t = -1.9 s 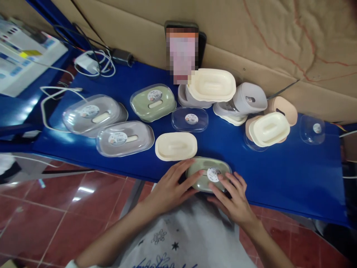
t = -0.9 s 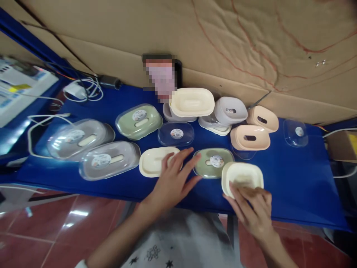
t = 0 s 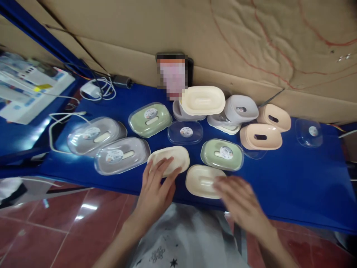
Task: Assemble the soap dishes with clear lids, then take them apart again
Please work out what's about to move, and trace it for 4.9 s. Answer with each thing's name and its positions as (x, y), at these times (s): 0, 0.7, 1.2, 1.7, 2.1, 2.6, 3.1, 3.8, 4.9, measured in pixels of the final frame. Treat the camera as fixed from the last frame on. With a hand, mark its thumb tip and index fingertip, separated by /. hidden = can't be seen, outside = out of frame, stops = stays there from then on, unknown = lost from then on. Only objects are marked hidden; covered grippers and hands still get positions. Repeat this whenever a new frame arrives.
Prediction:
cream soap dish base: (206, 182) (200, 177) hidden hidden hidden hidden hidden hidden hidden
peach slotted soap tray: (261, 137) (220, 192) (211, 185) (213, 186) (214, 185) (212, 185) (213, 184) stops
clear lid with sticker: (254, 150) (254, 150) (254, 150) (275, 192) (217, 189) (211, 185) (213, 183) stops
left hand: (173, 180)/(183, 170) (194, 195)/(198, 182) (196, 193)/(202, 183) (206, 201)/(206, 181) (199, 198)/(210, 191) (197, 198)/(209, 187) (205, 199)/(210, 186) (206, 199)/(211, 183) (203, 197)/(210, 179)
right hand: (229, 191)/(215, 183) (219, 210)/(213, 205) (237, 188)/(228, 177) (300, 212)/(287, 202) (240, 203)/(240, 194) (223, 199)/(216, 192) (223, 199)/(223, 190) (225, 197)/(227, 186) (220, 198)/(217, 187)

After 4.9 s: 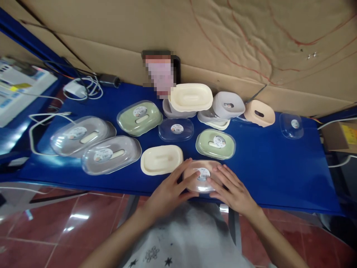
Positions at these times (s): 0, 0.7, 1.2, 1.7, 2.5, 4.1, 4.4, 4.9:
small green soap dish: (215, 144) (256, 155) (278, 147) stops
clear lid with sticker: (216, 144) (257, 154) (280, 146) stops
peach slotted soap tray: (203, 176) (239, 177) (245, 164) stops
clear lid with sticker: (203, 175) (239, 174) (254, 161) stops
cream soap dish base: (162, 159) (162, 159) (161, 159) (195, 167) hidden hidden hidden hidden
grey slotted soap tray: (229, 105) (229, 105) (229, 105) (228, 125) (187, 165) hidden (296, 185) (294, 184)
clear lid with sticker: hidden hidden (241, 129) (233, 131) (220, 134) hidden (298, 184) (295, 183)
clear lid with sticker: (176, 130) (176, 130) (176, 130) (176, 130) (176, 130) (178, 130) (186, 150) (186, 160)
left hand: (195, 191)/(200, 173) (230, 187)/(236, 171) (177, 174)/(181, 164) (187, 179)/(195, 167) (178, 176)/(183, 166) (178, 153)/(179, 134) (180, 160)/(186, 151) (180, 173)/(186, 159)
right hand: (212, 191)/(207, 180) (261, 173)/(267, 156) (250, 147)/(253, 126) (229, 145)/(225, 134) (230, 142)/(222, 121) unknown

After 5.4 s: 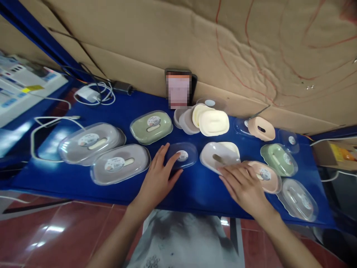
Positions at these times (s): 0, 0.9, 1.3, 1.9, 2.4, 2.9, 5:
grey slotted soap tray: (220, 156) (215, 163) (210, 165) (213, 160) (207, 167) (207, 169) (312, 176)
cream soap dish base: (220, 151) (214, 177) (208, 180) (209, 171) hidden hidden hidden
clear lid with sticker: (181, 156) (178, 151) (178, 151) (180, 149) (202, 160) (208, 166) (314, 176)
cream soap dish base: (214, 123) (214, 123) (214, 123) (214, 123) (214, 123) (214, 123) (208, 165)
left hand: (179, 168)/(180, 153) (206, 178)/(211, 172) (202, 184)/(208, 178) (180, 160)/(181, 146) (199, 174)/(202, 163) (202, 185)/(208, 176) (191, 178)/(198, 175)
right hand: (225, 175)/(220, 167) (227, 178)/(216, 173) (222, 181)/(212, 176) (221, 178)/(209, 167) (213, 180)/(216, 164) (214, 185)/(221, 165) unknown

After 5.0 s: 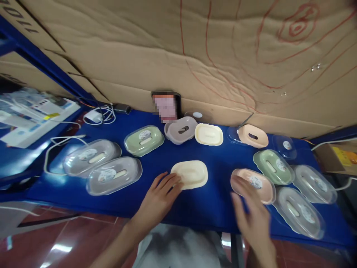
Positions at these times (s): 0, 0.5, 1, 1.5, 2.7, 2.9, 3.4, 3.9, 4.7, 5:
cream soap dish base: (190, 174) (172, 175) (171, 172) (172, 169) (174, 171) (174, 171) (174, 171) (176, 170) hidden hidden
cream soap dish base: (209, 135) (210, 142) (209, 149) (206, 148) stops
grey slotted soap tray: (182, 129) (182, 129) (182, 129) (182, 129) (195, 174) (197, 175) (197, 175) (199, 171) (178, 171) (180, 172)
left hand: (178, 188)/(184, 185) (164, 189)/(166, 187) (165, 186)/(166, 183) (165, 182)/(168, 178) (157, 132)/(157, 112) (164, 124)/(159, 105) (163, 122)/(160, 104) (174, 183)/(177, 164) (172, 185)/(174, 172) (173, 188)/(173, 173)

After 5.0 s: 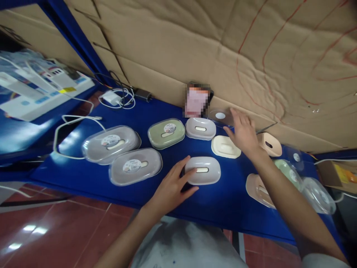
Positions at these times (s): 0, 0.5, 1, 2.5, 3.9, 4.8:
grey slotted soap tray: (202, 170) (201, 171) (203, 174) (151, 114) stops
clear lid with sticker: (222, 117) (219, 165) (202, 172) (150, 112) stops
grey slotted soap tray: (200, 129) (200, 129) (200, 129) (201, 130) (224, 142) (224, 142)
peach slotted soap tray: (270, 144) (270, 144) (270, 144) (270, 144) (236, 160) (203, 173)
left hand: (194, 185)/(197, 170) (193, 186)/(189, 156) (192, 186)/(197, 162) (153, 121)/(143, 99) (196, 182)/(204, 170) (191, 184)/(197, 169)
right hand: (225, 125)/(231, 110) (220, 171)/(215, 170) (213, 190)/(193, 191) (200, 143)/(200, 131) (242, 176)/(234, 164) (248, 153)/(251, 139)

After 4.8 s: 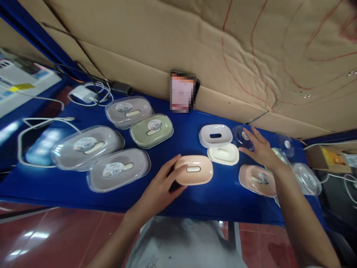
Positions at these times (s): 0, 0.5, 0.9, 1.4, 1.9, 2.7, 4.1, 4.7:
small green soap dish: (281, 156) (281, 156) (281, 156) (281, 156) (281, 156) (281, 156) (281, 156) (254, 151)
clear lid with sticker: (282, 156) (282, 156) (282, 156) (282, 156) (282, 156) (282, 156) (282, 156) (255, 149)
cream soap dish base: (223, 154) (223, 154) (223, 154) (219, 153) (209, 172) hidden hidden hidden
grey slotted soap tray: (215, 136) (215, 136) (215, 136) (215, 136) (217, 133) (202, 165) (212, 162) (220, 151)
peach slotted soap tray: (194, 170) (192, 169) (188, 169) (183, 156) (186, 141) stops
clear lid with sticker: (244, 137) (197, 175) (190, 168) (183, 154) (186, 140) stops
clear lid with sticker: (284, 145) (284, 145) (284, 145) (284, 145) (284, 145) (283, 142) (212, 161) (222, 150)
left hand: (182, 182)/(187, 166) (183, 183)/(179, 155) (183, 182)/(180, 156) (178, 170)/(177, 156) (204, 183)/(208, 176) (195, 178)/(203, 166) (209, 176)/(221, 156) (221, 160)/(223, 152)
right hand: (240, 145)/(242, 130) (206, 186)/(197, 167) (197, 183)/(185, 167) (217, 157)/(220, 139) (223, 155)/(219, 142) (262, 145)/(261, 136) (217, 182)/(215, 158) (255, 158)/(253, 143)

